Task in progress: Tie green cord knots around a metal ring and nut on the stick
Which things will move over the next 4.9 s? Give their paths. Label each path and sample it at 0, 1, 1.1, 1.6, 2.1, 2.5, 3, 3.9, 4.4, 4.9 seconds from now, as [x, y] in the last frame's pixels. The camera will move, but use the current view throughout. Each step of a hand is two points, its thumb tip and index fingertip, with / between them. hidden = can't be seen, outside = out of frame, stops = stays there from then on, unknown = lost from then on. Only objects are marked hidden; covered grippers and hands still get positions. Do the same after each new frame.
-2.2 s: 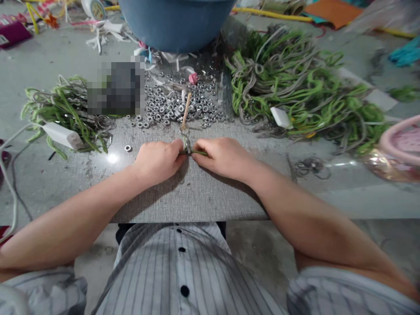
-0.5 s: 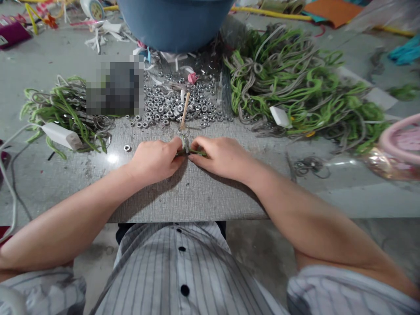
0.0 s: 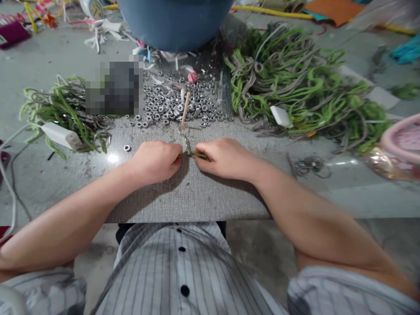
green and gray knotted cord: [188, 152] [188, 148] [188, 148] [188, 149] [188, 148] [186, 150] [188, 152] [193, 149] [194, 143] [195, 144]
small silver metal nut: hidden hidden hidden hidden [208, 126] [186, 151] [189, 158] [189, 157] hidden hidden
left hand: [175, 158]/[172, 160] [170, 143]/[174, 144] [170, 143]/[176, 144] [173, 146]/[179, 147] [173, 146]/[179, 148] [180, 155]/[181, 160] [180, 157]/[182, 162] [170, 143]/[178, 147] [184, 151]/[183, 152] [191, 158]/[189, 156]
right hand: [199, 159]/[202, 163] [205, 132]/[197, 130] [204, 132]/[198, 130] [210, 130]/[204, 130] [211, 128]/[203, 126] [190, 156]/[188, 158] [194, 161]/[191, 160] [217, 150]/[224, 150] [201, 144]/[212, 148] [194, 144]/[205, 145]

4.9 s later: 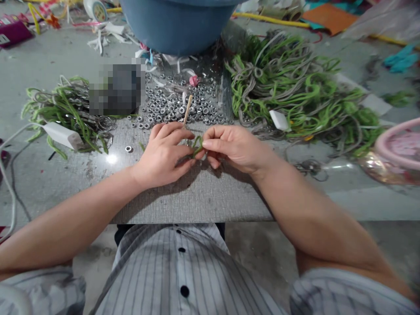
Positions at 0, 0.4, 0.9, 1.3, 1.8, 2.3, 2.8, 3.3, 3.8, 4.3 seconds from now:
green and gray knotted cord: [196, 146] [195, 147] [192, 147] [192, 150] [191, 150] [188, 148] [188, 148] [187, 148] [193, 147] [194, 146]
left hand: [193, 159]/[190, 157] [190, 154]/[190, 154] [183, 150]/[184, 150] [172, 149]/[171, 148] [164, 155]/[162, 153] [179, 145]/[177, 150] [183, 147]/[187, 136] [171, 144]/[180, 135] [182, 156]/[198, 148] [185, 148]/[188, 152]
right hand: [196, 145]/[206, 147] [201, 148]/[192, 147] [200, 144]/[195, 148] [214, 133]/[204, 124] [206, 138]/[198, 137] [196, 146]/[194, 148] [178, 169]/[185, 166] [186, 152]/[198, 162] [186, 154]/[200, 165] [199, 137]/[200, 158]

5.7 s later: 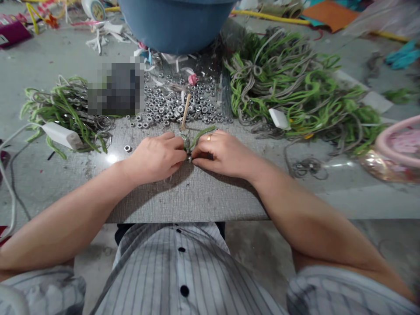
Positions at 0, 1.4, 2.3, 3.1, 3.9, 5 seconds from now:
left hand: [178, 160]/[175, 163] [185, 160]/[180, 159] [184, 160]/[183, 157] [167, 165]/[161, 169] [183, 163]/[180, 159] [174, 150]/[180, 153]
right hand: [193, 160]/[193, 161] [195, 158]/[197, 163] [212, 150]/[213, 152] [202, 153]/[203, 156] [204, 154]/[204, 157] [195, 154]/[186, 158]

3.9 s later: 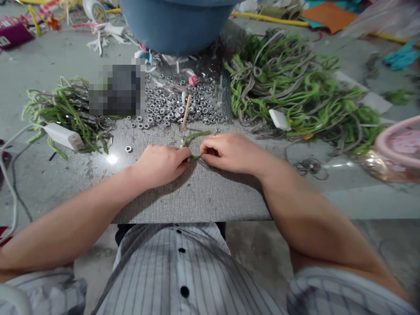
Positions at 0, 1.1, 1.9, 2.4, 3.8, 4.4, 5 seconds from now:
left hand: [184, 164]/[181, 160] [175, 150]/[180, 153] [176, 153]/[181, 156] [175, 152]/[180, 156] [198, 161]/[186, 153] [191, 152]/[182, 156] [188, 151]/[182, 155]
right hand: [205, 154]/[205, 158] [196, 155]/[187, 158] [192, 159]/[188, 161] [203, 138]/[198, 144] [188, 149]/[198, 145] [189, 149]/[195, 151] [193, 151]/[188, 155]

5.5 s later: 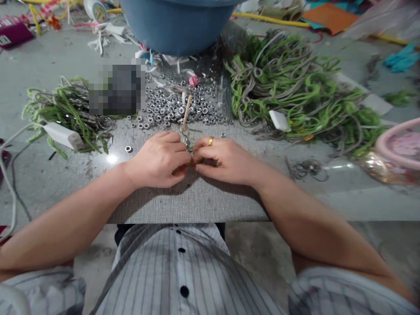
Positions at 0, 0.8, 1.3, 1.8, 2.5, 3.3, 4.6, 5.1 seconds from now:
left hand: [184, 164]/[179, 167] [178, 163]/[179, 163] [180, 162]/[179, 162] [182, 159]/[177, 162] [179, 160]/[178, 162] [182, 159]/[178, 162] [173, 156]/[167, 162] [161, 153]/[157, 158]
right hand: [196, 165]/[193, 168] [196, 160]/[199, 164] [193, 159]/[195, 164] [192, 160]/[194, 165] [196, 161]/[195, 164] [198, 159]/[194, 160] [219, 148]/[214, 152] [219, 147]/[215, 152]

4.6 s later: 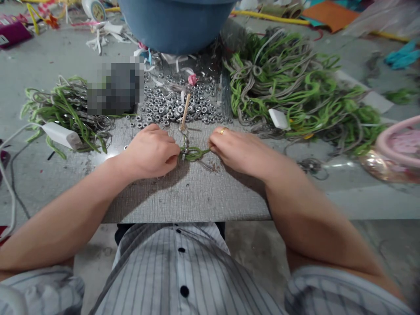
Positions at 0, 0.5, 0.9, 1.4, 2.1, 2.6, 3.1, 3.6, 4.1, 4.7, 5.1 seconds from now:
left hand: [172, 155]/[166, 162] [160, 153]/[156, 157] [153, 145]/[147, 151] [167, 148]/[172, 147] [182, 164]/[183, 163] [179, 163]/[180, 160] [179, 162]/[177, 162] [180, 163]/[182, 162] [177, 158]/[182, 158] stops
right hand: [218, 147]/[213, 151] [219, 146]/[215, 151] [217, 146]/[214, 150] [211, 146]/[209, 148] [200, 171]/[189, 174] [192, 174]/[190, 178] [190, 157]/[189, 160] [189, 159]/[184, 161] [190, 161]/[189, 163] [189, 158]/[190, 163] [189, 158]/[189, 159]

